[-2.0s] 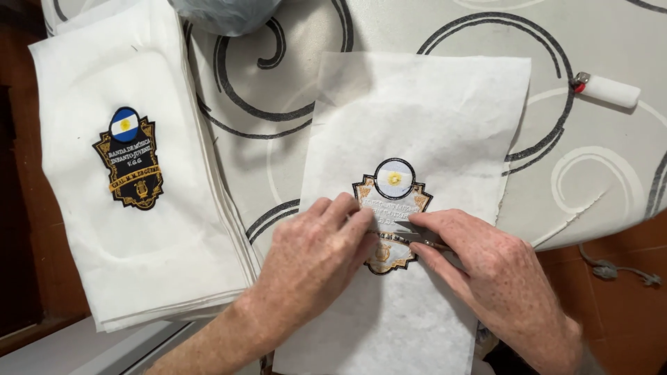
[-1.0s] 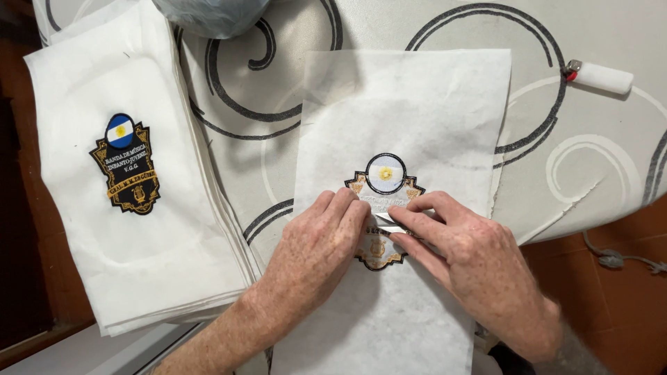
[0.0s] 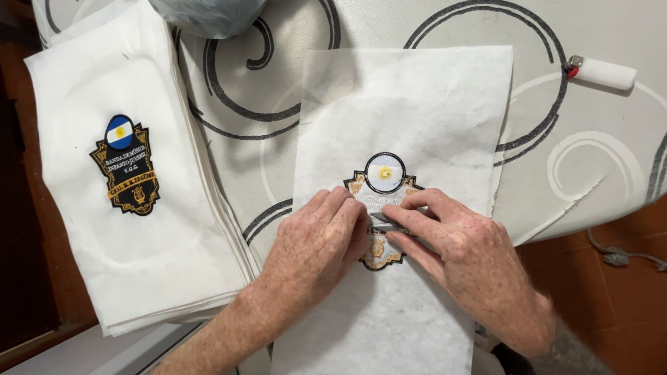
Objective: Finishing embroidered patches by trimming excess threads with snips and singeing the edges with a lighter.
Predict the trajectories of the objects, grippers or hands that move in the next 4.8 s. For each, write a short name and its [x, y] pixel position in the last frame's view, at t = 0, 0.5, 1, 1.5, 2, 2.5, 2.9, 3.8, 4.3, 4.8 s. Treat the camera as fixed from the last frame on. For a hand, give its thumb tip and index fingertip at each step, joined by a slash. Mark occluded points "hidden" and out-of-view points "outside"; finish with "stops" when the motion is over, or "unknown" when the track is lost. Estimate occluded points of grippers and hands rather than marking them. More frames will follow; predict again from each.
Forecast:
metal thread snips: [402, 227] [406, 228] [409, 226] [404, 225] [403, 226] [407, 226] [406, 227] [443, 229] [418, 243] [389, 249]
left hand: [360, 217]/[354, 220] [363, 229]/[350, 230] [347, 229]/[351, 233] [359, 216]/[355, 221] [359, 226]/[359, 218] [366, 224]/[366, 218] [365, 219]/[363, 218] unknown
right hand: [392, 236]/[384, 209] [394, 238]/[387, 206] [398, 237]/[391, 207] [394, 235]/[387, 209] [393, 234]/[386, 210] [395, 234]/[387, 208] [394, 231]/[388, 209] [425, 243]/[418, 209] [403, 254]/[395, 221] [380, 261]/[372, 230]

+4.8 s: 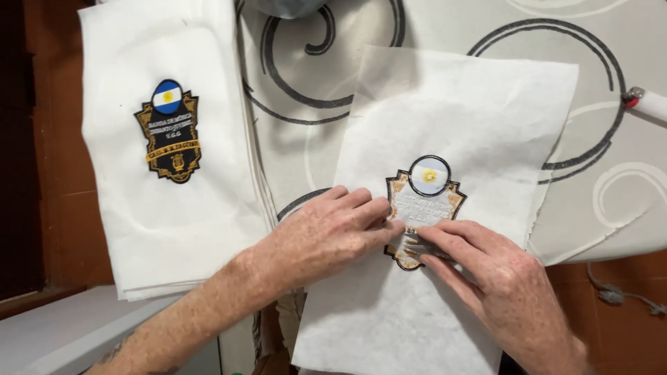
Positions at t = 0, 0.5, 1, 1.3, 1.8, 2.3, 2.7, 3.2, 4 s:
metal thread snips: [436, 250] [440, 247] [440, 249] [440, 249] [415, 242] [414, 241] [476, 239] [515, 248] [491, 218]
left hand: [373, 234]/[392, 221] [372, 226]/[365, 220] [370, 228]/[377, 222] [373, 222]/[361, 232] [374, 216]/[364, 225] [375, 217]/[365, 224] [341, 84]/[343, 80] outside [422, 299]/[417, 219]
right hand: [425, 260]/[420, 229] [426, 257]/[421, 227] [426, 257]/[421, 227] [425, 258]/[420, 228] [401, 250]/[398, 222] [399, 246]/[394, 224] [457, 246]/[458, 209] [492, 260]/[495, 223] [471, 229]/[475, 195]

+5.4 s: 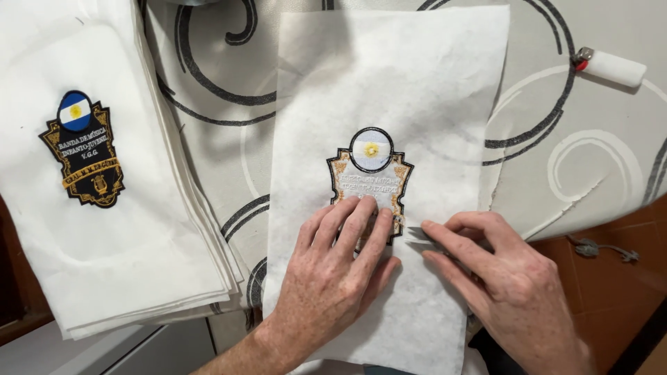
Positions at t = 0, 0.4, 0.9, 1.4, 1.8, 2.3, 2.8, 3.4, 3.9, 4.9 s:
left hand: [397, 251]/[387, 212] [399, 250]/[390, 212] [400, 251]/[391, 212] [389, 224]/[394, 225] [397, 218]/[395, 222] [404, 216]/[399, 219] [398, 224]/[390, 224] [389, 231]/[400, 221] [407, 222]/[404, 219] [410, 217]/[401, 220]
right hand: [430, 254]/[426, 221] [427, 245]/[422, 221] [427, 244]/[423, 222] [435, 251]/[431, 223] [435, 249]/[435, 224] [434, 246]/[428, 226] [438, 251]/[438, 217] [439, 253]/[444, 218] [440, 252]/[443, 221] [430, 244]/[428, 223]

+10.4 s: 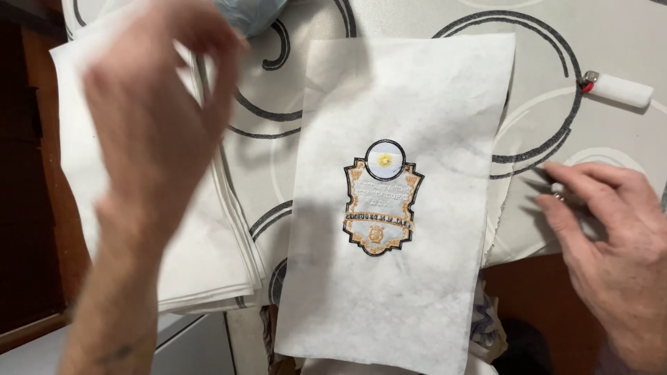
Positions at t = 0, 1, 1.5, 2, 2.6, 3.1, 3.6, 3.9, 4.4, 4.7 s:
metal thread snips: [568, 194] [579, 167] [579, 168] [623, 165] stops
white backing sheet with embroidered patch: [381, 198] [375, 199] [382, 211] [410, 276] [386, 241] [385, 224] [380, 224] [379, 218] [379, 218] [369, 213]
left hand: [236, 63]/[246, 63] [373, 233]/[381, 185] [441, 291]/[407, 227] [437, 369]/[435, 311] [389, 188]/[408, 136] [402, 181]/[412, 120] [413, 199]/[408, 140] [413, 205]/[404, 140] [415, 202]/[401, 139] [414, 213]/[406, 149]
right hand: [543, 196]/[554, 161] [565, 176]/[584, 146] [564, 179]/[573, 136] [528, 285]/[516, 227] [448, 163]/[459, 141] [415, 132]/[422, 124] [426, 156]/[432, 143] [419, 154]/[424, 145] [424, 176]/[424, 157] [424, 173]/[429, 162]

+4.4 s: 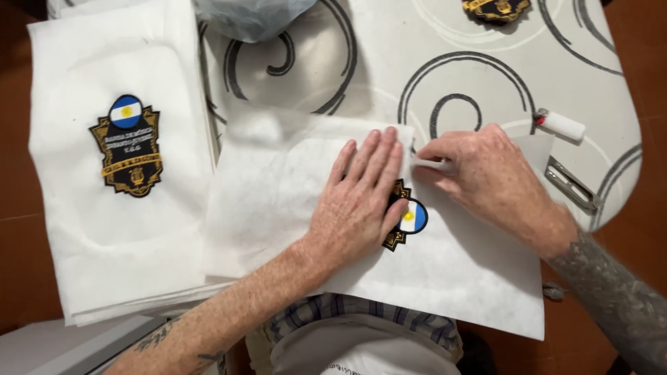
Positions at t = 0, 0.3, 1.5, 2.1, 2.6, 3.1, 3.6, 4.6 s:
white backing sheet with embroidered patch: [381, 215] [372, 210] [372, 202] [373, 199] [372, 202] [372, 200] [373, 210] [379, 192]
left hand: [410, 203]/[403, 146] [409, 212]/[407, 155] [407, 216]/[406, 181] [422, 255]/[408, 179] [416, 256]/[414, 207] [417, 254]/[416, 204] [415, 255]/[412, 214] [411, 250]/[423, 192]
right hand: [418, 181]/[419, 164] [418, 178]/[422, 169] [442, 212]/[425, 179] [449, 201]/[421, 184] [449, 217]/[422, 184] [448, 230]/[434, 194] [436, 237]/[435, 212] [437, 245]/[436, 226]

